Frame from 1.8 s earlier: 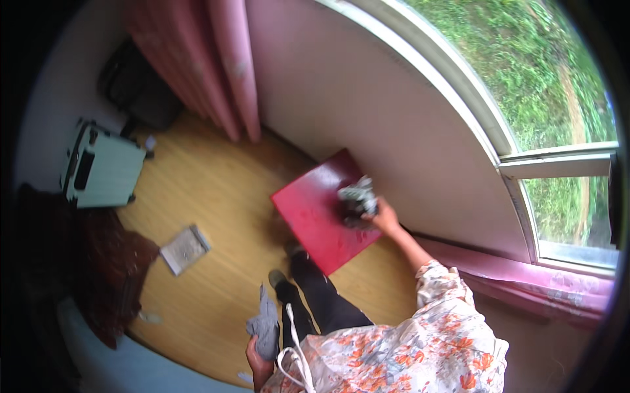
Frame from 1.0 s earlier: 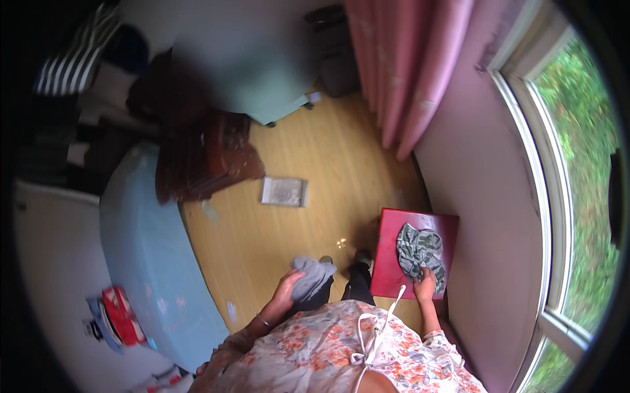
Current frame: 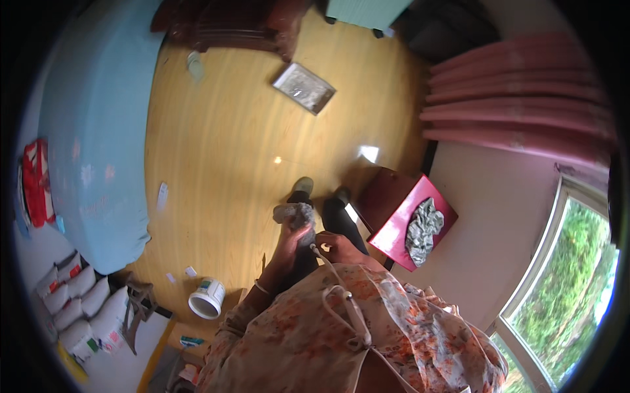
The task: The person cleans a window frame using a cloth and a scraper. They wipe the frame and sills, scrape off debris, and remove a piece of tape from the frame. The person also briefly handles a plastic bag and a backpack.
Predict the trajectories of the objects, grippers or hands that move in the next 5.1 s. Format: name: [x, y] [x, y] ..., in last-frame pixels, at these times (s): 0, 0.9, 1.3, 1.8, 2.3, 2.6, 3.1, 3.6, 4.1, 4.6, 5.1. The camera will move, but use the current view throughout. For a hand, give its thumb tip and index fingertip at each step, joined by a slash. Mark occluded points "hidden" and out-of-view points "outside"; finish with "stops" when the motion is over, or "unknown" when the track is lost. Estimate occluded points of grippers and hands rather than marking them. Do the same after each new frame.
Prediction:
grey cleaning cloth: [296, 217] [255, 191] [240, 205] [251, 199] [275, 200] [292, 192] [244, 194] [182, 247] [155, 293] [133, 332] [135, 338]
left hand: [308, 224]/[304, 212] [290, 199]/[259, 182] [263, 203]/[243, 197] [260, 207]/[250, 195] [293, 205]/[290, 201] [288, 204]/[290, 204] [230, 217]/[231, 210] [187, 260]/[182, 257] [160, 300]/[167, 301] [150, 335]/[154, 345] [149, 332]/[148, 337]
right hand: [318, 253]/[315, 247] [284, 212]/[284, 205] [266, 206]/[266, 202] [253, 190]/[256, 191] [292, 193]/[299, 191] [309, 193]/[316, 187] [260, 186]/[266, 176] [173, 236]/[171, 229] [139, 279]/[140, 276] [118, 329]/[117, 330] [114, 338]/[114, 338]

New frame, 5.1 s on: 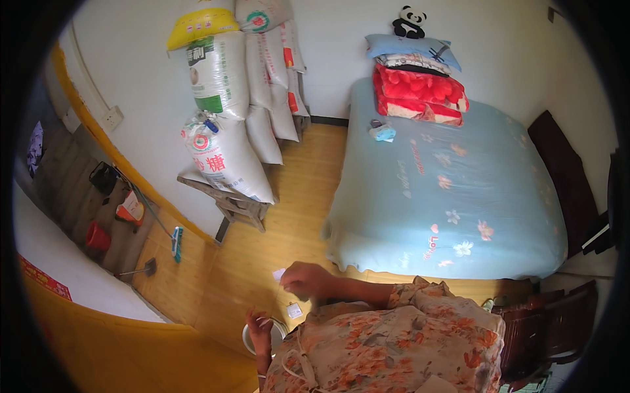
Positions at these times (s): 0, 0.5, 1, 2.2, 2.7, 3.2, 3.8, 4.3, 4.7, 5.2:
grey cleaning cloth: [278, 319] [242, 283] [233, 285] [275, 304] [309, 286] [360, 341] outside outside outside outside
blue-handled scraper: [209, 124] [209, 124] [209, 124] [234, 268] [289, 260] [328, 324] outside outside outside outside
left hand: [269, 321]/[255, 309] [246, 307]/[237, 304] [226, 301]/[224, 304] [261, 315]/[265, 318] [305, 296]/[304, 300] [337, 323]/[337, 333] outside outside outside outside
right hand: [287, 290]/[286, 286] [223, 261]/[221, 259] [212, 179]/[211, 176] [242, 260]/[238, 274] [293, 247]/[287, 256] [339, 320]/[338, 332] outside outside outside outside

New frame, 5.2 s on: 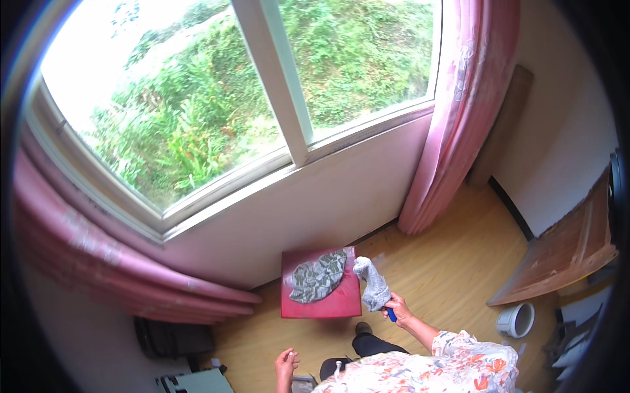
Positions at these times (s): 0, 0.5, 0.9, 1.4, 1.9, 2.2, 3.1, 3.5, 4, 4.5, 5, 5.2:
grey cleaning cloth: [372, 283] [364, 285] [356, 275] [363, 284] [364, 304] [357, 306] [226, 199] [190, 173] [235, 138] [279, 122] [276, 127] [282, 123]
blue-handled scraper: [391, 313] [369, 317] [351, 304] [350, 311] [340, 322] [335, 327] [217, 237] [188, 203] [243, 146] [286, 131] [287, 124] [293, 120]
small red cabinet: [321, 289] [324, 283] [327, 280] [328, 272] [315, 265] [287, 222] stops
left hand: [292, 353]/[292, 349] [279, 291]/[273, 293] [273, 275]/[277, 283] [279, 263]/[290, 269] [294, 250]/[302, 260] [286, 264]/[287, 262] [179, 219]/[178, 212] [162, 191]/[162, 184] [190, 164]/[192, 158] [212, 154]/[213, 148] stops
right hand: [382, 302]/[380, 299] [366, 308]/[365, 298] [351, 293]/[352, 288] [354, 299]/[357, 295] [348, 313]/[356, 310] [342, 318]/[352, 314] [218, 220]/[234, 207] [188, 187]/[199, 174] [238, 145]/[245, 136] [285, 129]/[286, 124] [284, 125]/[287, 120] [290, 122]/[292, 117]

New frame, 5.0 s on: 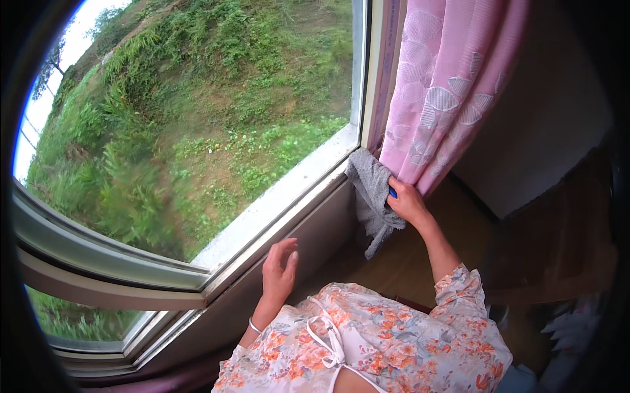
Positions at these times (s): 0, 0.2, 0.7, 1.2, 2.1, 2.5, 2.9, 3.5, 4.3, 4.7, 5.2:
grey cleaning cloth: [371, 194] [374, 185] [377, 200] [371, 190] [323, 214] [353, 188] [353, 186] [358, 178] [354, 183] [325, 216] [246, 280]
blue-handled scraper: [392, 193] [397, 184] [402, 179] [396, 185] [354, 231] [377, 212] [385, 202] [391, 194] [386, 199] [349, 246] [284, 276]
left hand: [295, 254]/[294, 242] [290, 258]/[290, 246] [291, 261]/[291, 250] [331, 231]/[330, 218] [332, 212]/[342, 217] [356, 193]/[354, 209] [363, 186]/[362, 207] [371, 177]/[371, 198] [363, 183]/[371, 204] [323, 225]/[336, 237] [257, 275]/[279, 276]
right hand: [389, 194]/[387, 183] [395, 188]/[391, 177] [397, 185]/[390, 171] [394, 189]/[391, 180] [349, 235]/[344, 225] [368, 216]/[359, 205] [377, 209]/[366, 197] [384, 199]/[378, 192] [377, 206]/[370, 192] [344, 251]/[346, 238] [289, 282]/[279, 272]

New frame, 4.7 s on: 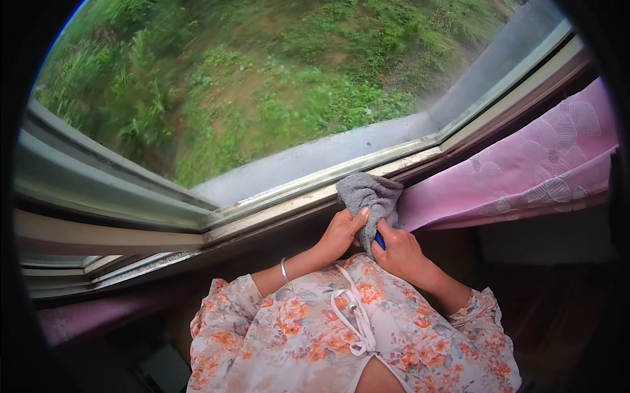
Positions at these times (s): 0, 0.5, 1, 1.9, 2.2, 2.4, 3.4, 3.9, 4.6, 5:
grey cleaning cloth: [369, 198] [258, 234] [231, 235] [224, 237] [241, 232] [228, 237] [421, 176] [349, 198] [207, 261] [189, 249]
blue-handled scraper: [379, 240] [306, 248] [267, 234] [244, 239] [270, 233] [256, 243] [444, 186] [380, 205] [247, 268] [222, 276]
left hand: [367, 208]/[370, 224] [274, 234]/[296, 241] [238, 234]/[272, 249] [229, 238]/[255, 234] [244, 233]/[272, 239] [231, 239]/[259, 241] [425, 177]/[424, 193] [355, 204]/[367, 217] [215, 265]/[229, 260] [193, 256]/[208, 258]
right hand: [372, 242]/[379, 229] [308, 256]/[302, 240] [278, 238]/[264, 230] [260, 240]/[253, 232] [281, 238]/[274, 229] [271, 247]/[263, 238] [443, 197]/[438, 185] [385, 212]/[373, 201] [248, 273]/[234, 260] [217, 284]/[215, 261]

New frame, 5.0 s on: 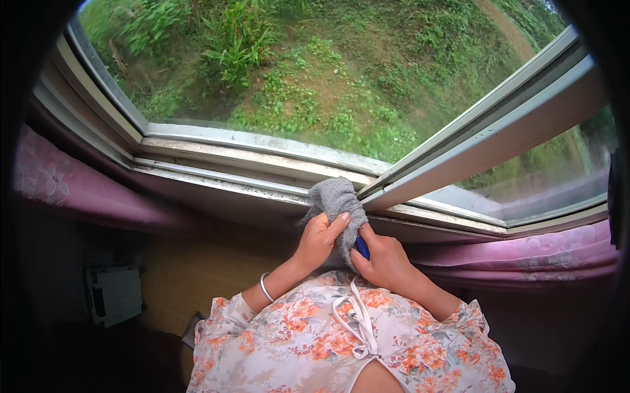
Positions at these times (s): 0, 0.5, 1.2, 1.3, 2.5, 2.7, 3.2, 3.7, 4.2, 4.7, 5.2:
grey cleaning cloth: [338, 204] [351, 196] [335, 204] [331, 204] [164, 158] [174, 164] [160, 158] [148, 148] [156, 167] [180, 214] [162, 206]
blue-handled scraper: [361, 247] [359, 238] [357, 226] [353, 220] [178, 157] [193, 155] [175, 155] [176, 157] [175, 178] [197, 212] [163, 148]
left hand: [347, 214]/[351, 224] [353, 202]/[345, 215] [95, 84]/[76, 70] [94, 80]/[76, 64] unknown
right hand: [351, 252]/[359, 230] [349, 240]/[360, 222] [350, 228]/[349, 211] [349, 227]/[347, 211] [184, 163]/[181, 153] [197, 165]/[195, 156] [183, 160]/[179, 153] [181, 163]/[177, 153] [179, 189]/[171, 175] [205, 221]/[186, 205] [183, 151]/[166, 146]

